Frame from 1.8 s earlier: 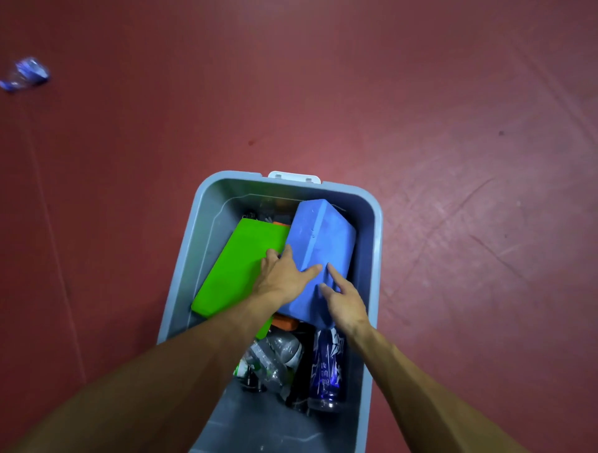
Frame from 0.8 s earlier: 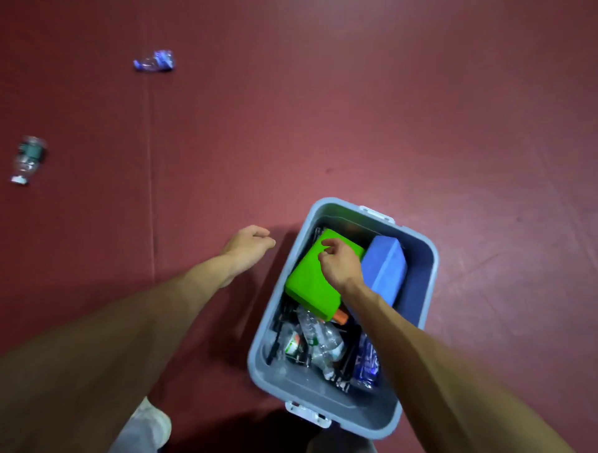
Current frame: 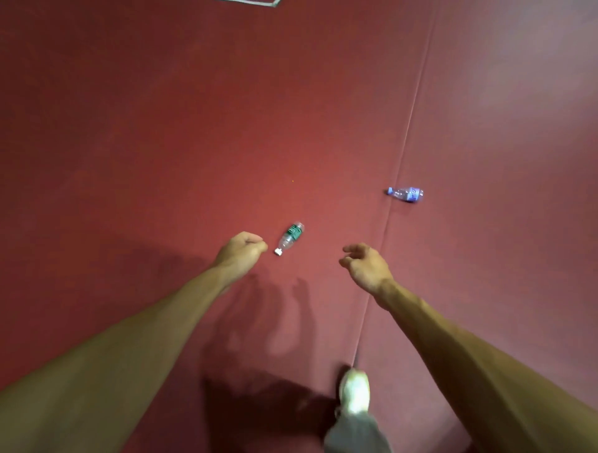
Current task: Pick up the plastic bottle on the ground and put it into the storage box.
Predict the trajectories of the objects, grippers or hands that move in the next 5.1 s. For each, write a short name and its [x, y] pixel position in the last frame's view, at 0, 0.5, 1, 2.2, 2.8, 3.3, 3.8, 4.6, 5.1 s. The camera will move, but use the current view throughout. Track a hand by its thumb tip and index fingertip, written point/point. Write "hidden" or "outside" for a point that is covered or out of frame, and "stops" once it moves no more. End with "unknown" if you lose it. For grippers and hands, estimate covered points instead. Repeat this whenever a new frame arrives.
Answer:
clear bottle with green label: [290, 237] [290, 237] [291, 237] [356, 215] [363, 203] [453, 243] outside outside outside
small bottle with purple-blue cap: [406, 194] [406, 194] [406, 194] [399, 200] [400, 209] [515, 271] outside outside outside
left hand: [266, 246]/[266, 245] [293, 199]/[288, 198] [296, 219]/[287, 215] [369, 197]/[361, 199] [386, 167]/[373, 180] [507, 217]/[490, 220] outside outside outside
right hand: [342, 261]/[342, 252] [346, 196]/[345, 193] [323, 204]/[322, 202] [401, 208]/[407, 198] [395, 193]/[408, 200] [524, 248]/[543, 259] outside outside outside

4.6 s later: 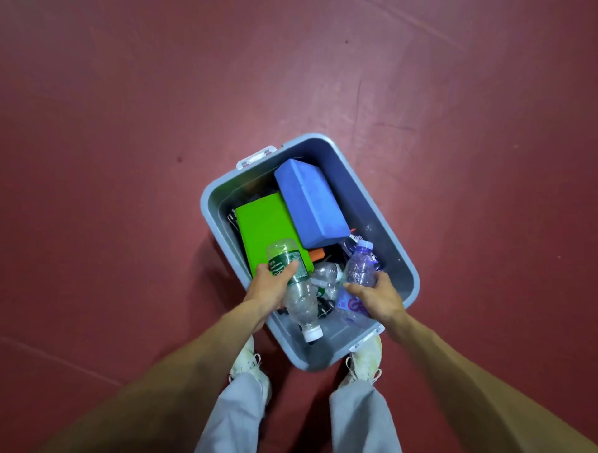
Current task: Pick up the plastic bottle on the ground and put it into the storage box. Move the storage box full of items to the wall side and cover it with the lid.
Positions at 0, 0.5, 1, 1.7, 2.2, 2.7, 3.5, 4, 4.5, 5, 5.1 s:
clear bottle with green label: [295, 289] [569, 329] stops
small bottle with purple-blue cap: [357, 282] [340, 269] stops
gray-blue storage box: [309, 250] [309, 250] [309, 250] [311, 245] [313, 245] [326, 250] outside outside outside outside outside
left hand: [295, 256]/[276, 264] [312, 273]/[300, 275] [252, 228]/[250, 223] [236, 222]/[237, 218] [229, 188]/[222, 187] [246, 178]/[237, 173] outside outside outside outside outside
right hand: [342, 282]/[360, 281] [370, 307]/[375, 299] [336, 304]/[349, 306] [314, 351]/[331, 373] [320, 350]/[322, 361] [362, 357]/[370, 366] outside unknown

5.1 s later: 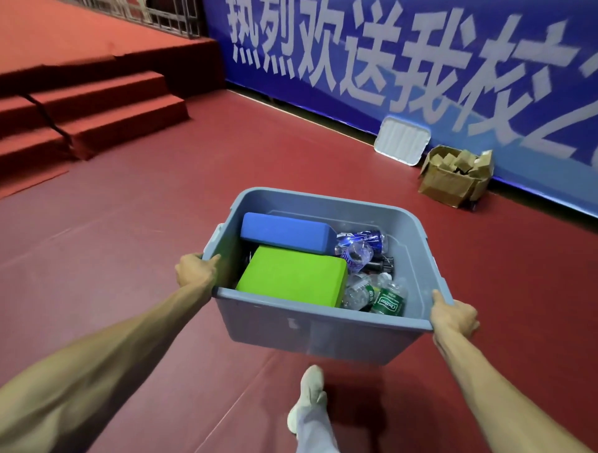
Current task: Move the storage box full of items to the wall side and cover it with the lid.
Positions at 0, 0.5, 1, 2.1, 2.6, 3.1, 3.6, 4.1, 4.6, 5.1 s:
gray-blue storage box: [324, 274] [343, 165] [353, 121] [389, 100] [397, 127] [392, 143] [387, 150] [389, 143] stops
left hand: [218, 257]/[212, 261] [280, 144]/[275, 149] [308, 100]/[304, 105] [361, 83]/[357, 87] [372, 108]/[370, 110] [370, 129]/[367, 132] [364, 139]/[362, 141] [384, 118]/[384, 120] [398, 113]/[398, 112] [398, 121]/[397, 122]
right hand: [437, 291]/[442, 303] [412, 162]/[415, 170] [402, 117]/[405, 124] [420, 99]/[421, 105] unknown

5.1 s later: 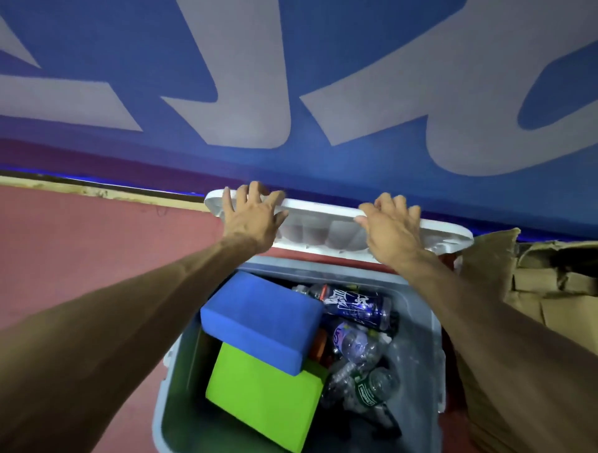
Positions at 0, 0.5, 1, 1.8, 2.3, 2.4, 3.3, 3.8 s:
white plastic box lid: [336, 227] [333, 265] [301, 323] [306, 339] [306, 343] [306, 346] [320, 358] [321, 358]
left hand: [285, 207]/[280, 196] [274, 259]/[274, 236] [203, 430]/[207, 373] outside/[227, 450] outside outside/[215, 443] [177, 368]/[167, 343] [178, 368]/[170, 362]
right hand: [359, 213]/[362, 208] [370, 276]/[367, 261] [328, 440]/[333, 392] outside outside outside [239, 372]/[227, 331] [237, 375]/[227, 334]

